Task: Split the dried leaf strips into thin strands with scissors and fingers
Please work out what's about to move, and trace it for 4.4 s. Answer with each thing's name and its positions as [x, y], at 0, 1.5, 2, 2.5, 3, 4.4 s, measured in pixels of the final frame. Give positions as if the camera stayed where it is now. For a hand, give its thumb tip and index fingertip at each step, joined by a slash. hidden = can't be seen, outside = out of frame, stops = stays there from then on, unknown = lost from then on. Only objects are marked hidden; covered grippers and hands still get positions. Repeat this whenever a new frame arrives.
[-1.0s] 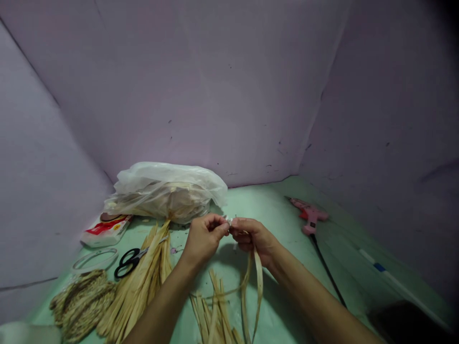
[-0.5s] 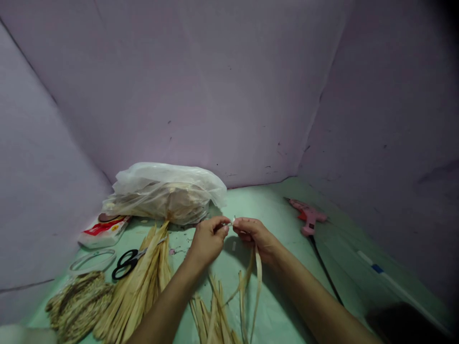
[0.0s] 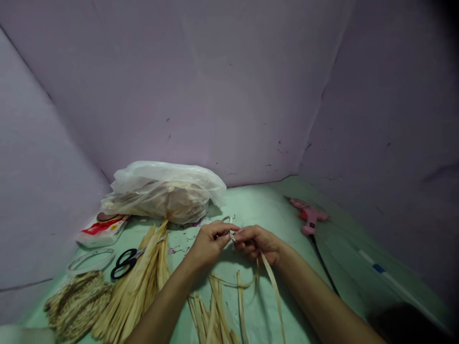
long dried leaf strip: [267, 265] [255, 263] [256, 268] [252, 265] [252, 266] [250, 272]
thin silvery-white ring: [227, 227] [215, 224] [213, 224] hidden hidden [214, 245]
left hand: [232, 236]/[240, 232] [221, 225]/[223, 228] [222, 224]/[225, 224] [224, 222]/[229, 217] [223, 223]/[223, 229] [221, 226]/[220, 211]
right hand: [236, 240]/[237, 240] [222, 228]/[226, 232] [224, 225]/[227, 228] [228, 220]/[230, 224] stops

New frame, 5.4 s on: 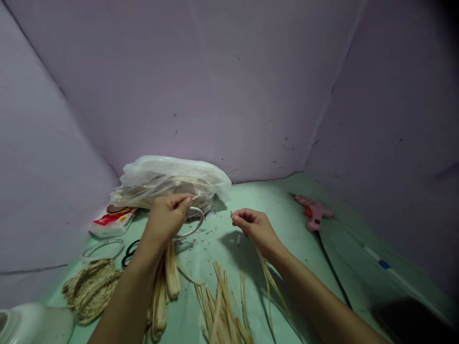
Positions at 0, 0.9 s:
thin silvery-white ring: [189, 222] [217, 232]
left hand: [193, 201]/[196, 197] [220, 223]/[226, 223]

